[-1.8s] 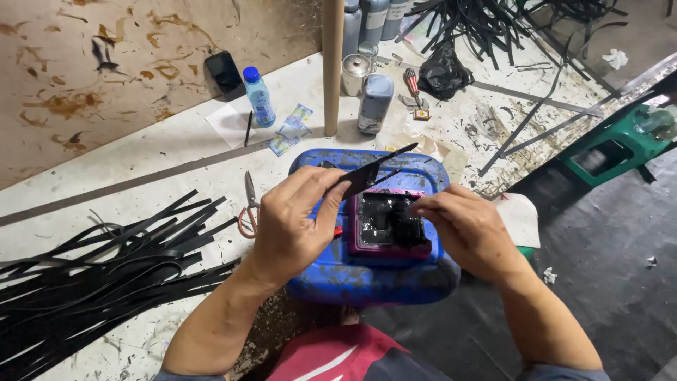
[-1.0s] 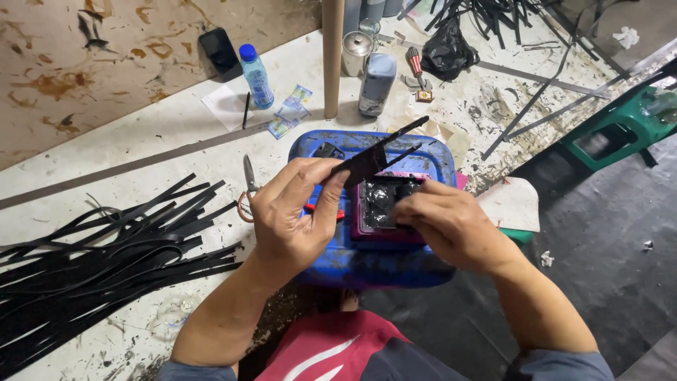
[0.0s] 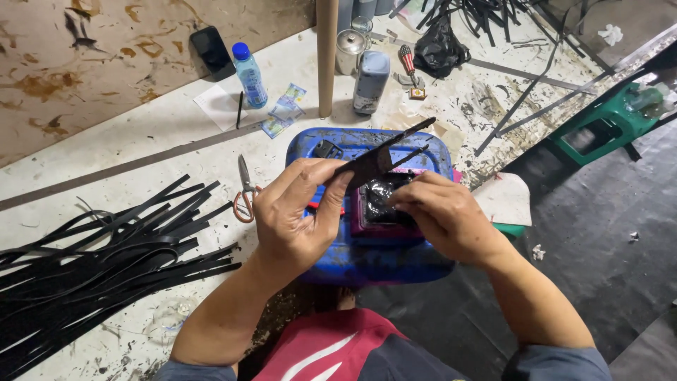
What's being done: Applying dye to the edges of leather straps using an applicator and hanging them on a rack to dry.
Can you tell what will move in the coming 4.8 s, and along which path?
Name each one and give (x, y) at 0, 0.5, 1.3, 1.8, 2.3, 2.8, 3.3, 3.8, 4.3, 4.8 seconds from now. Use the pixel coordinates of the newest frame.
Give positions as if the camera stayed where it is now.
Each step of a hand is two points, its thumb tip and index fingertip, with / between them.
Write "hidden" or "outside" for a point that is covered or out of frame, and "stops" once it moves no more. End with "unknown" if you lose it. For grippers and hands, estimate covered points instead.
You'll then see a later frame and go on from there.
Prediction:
thin stirring stick: hidden hidden (421, 185) (419, 186) (454, 175) (454, 182) (419, 224) (412, 227) (416, 225) (408, 208)
right hand: (397, 202)/(389, 206) (427, 199)/(421, 206) (408, 184)/(405, 193) (410, 181)/(407, 191) (452, 172)/(435, 180) (477, 182)/(460, 183) (439, 221)/(424, 221) (435, 228)/(420, 227) (444, 233)/(426, 234) (429, 206)/(418, 211)

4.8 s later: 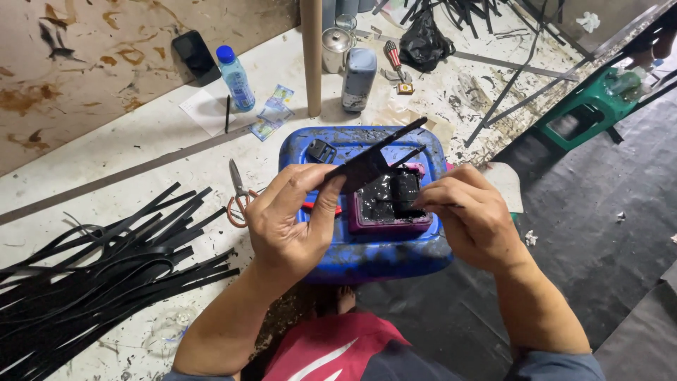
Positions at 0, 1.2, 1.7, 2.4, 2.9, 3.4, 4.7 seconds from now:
notched metal lid plate: (363, 167) (378, 162) (377, 166) (387, 168) (416, 159) (426, 154) (426, 161)
thin stirring stick: (407, 203) (421, 200) (422, 219) (469, 198) (477, 167) (433, 170) (412, 196)
left hand: (337, 178)/(339, 175) (354, 172)/(354, 169) (354, 177)/(356, 172) (363, 181)/(360, 170) (395, 166)/(393, 161) (409, 164)/(406, 161) (408, 170)/(402, 166)
right hand: (429, 200)/(417, 206) (449, 208)/(433, 206) (457, 230)/(437, 231) (501, 203)/(489, 197) (499, 182)/(498, 177) (444, 173)/(446, 175) (414, 207)/(411, 203)

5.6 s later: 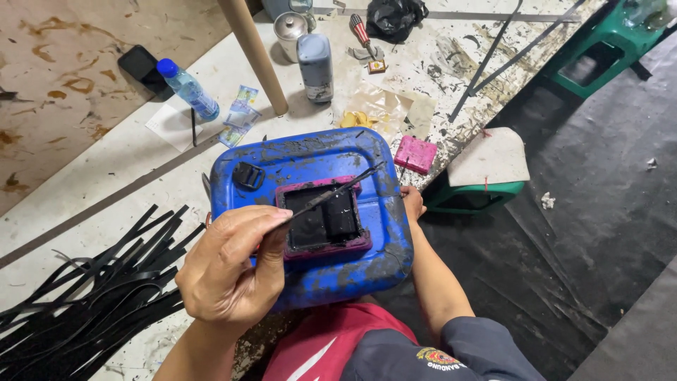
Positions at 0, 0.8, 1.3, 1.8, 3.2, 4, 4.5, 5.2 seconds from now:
notched metal lid plate: (315, 203) (306, 216) (304, 215) (306, 219) (312, 214) stops
left hand: (282, 227)/(278, 219) (298, 254)/(297, 252) (293, 252)/(292, 248) (286, 256)/(265, 185) (304, 258)/(277, 182) (302, 256)/(279, 182) stops
right hand: (395, 191)/(398, 190) (380, 276)/(367, 152) (359, 248)/(345, 144) (356, 249)/(346, 160) (362, 247)/(348, 162) (369, 245)/(353, 164) stops

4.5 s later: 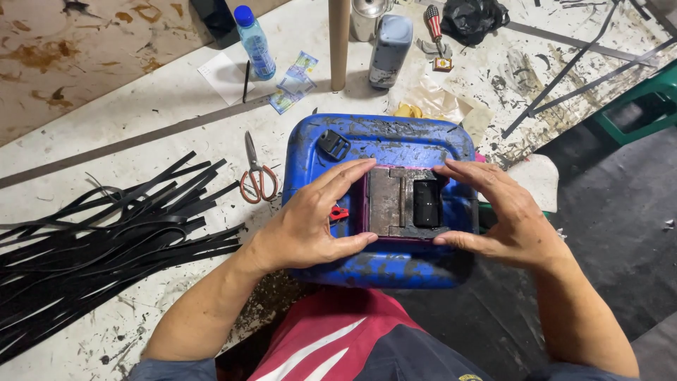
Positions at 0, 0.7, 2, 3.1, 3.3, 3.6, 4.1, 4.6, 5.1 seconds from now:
left hand: (376, 238)/(374, 163) (373, 237)/(376, 158) (367, 247)/(366, 157) (375, 241)/(374, 161) (376, 240)/(373, 160) (377, 239)/(372, 157) (376, 240)/(373, 158) (375, 238)/(374, 159) (375, 242)/(369, 150)

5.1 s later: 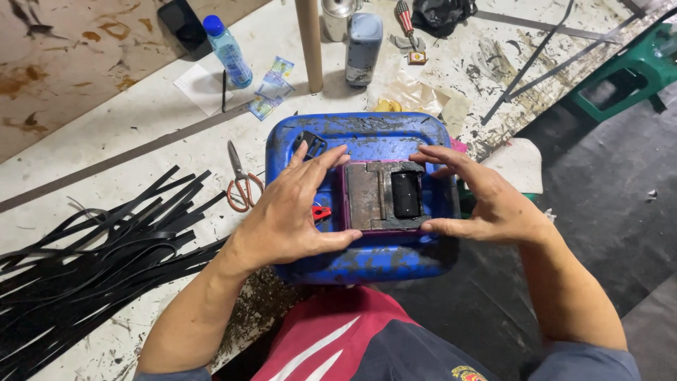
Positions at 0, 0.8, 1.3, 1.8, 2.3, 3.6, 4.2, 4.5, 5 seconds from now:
pink dye applicator box with roller: (383, 199) (376, 200) (370, 203) (369, 201) (370, 206) hidden hidden hidden hidden
red clothespin: (319, 213) (319, 213) (319, 213) (324, 204) (325, 198) hidden hidden hidden hidden
clear plastic cup: hidden hidden hidden hidden (146, 333) (157, 349) (175, 303) outside outside
left hand: (360, 238)/(344, 147) (358, 241)/(343, 151) (340, 250)/(324, 158) (325, 224)/(322, 174) (332, 227)/(324, 171) outside outside outside outside
right hand: (427, 230)/(424, 147) (374, 231)/(365, 146) (373, 249)/(356, 151) (376, 242)/(360, 144) (375, 254)/(359, 153) (169, 362)/(149, 324) (186, 316)/(170, 289) outside/(103, 366) outside

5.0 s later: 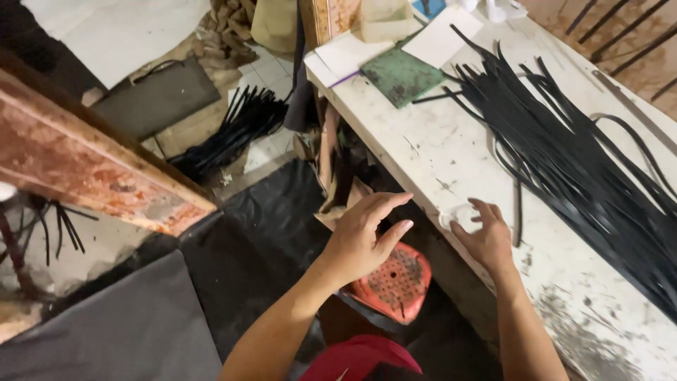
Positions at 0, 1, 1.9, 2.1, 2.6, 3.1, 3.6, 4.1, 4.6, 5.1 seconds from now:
clear plastic cup: (465, 219) outside (398, 11) (395, 11) (395, 11) hidden hidden hidden hidden hidden
left hand: (410, 224)/(412, 198) outside outside outside (386, 53)/(403, 47) (446, 282)/(473, 288) outside outside outside outside
right hand: (452, 225)/(471, 200) (394, 4)/outside (397, 16)/(409, 9) (391, 6)/(391, 5) (405, 73)/(397, 91) (447, 311)/(446, 307) outside outside outside outside

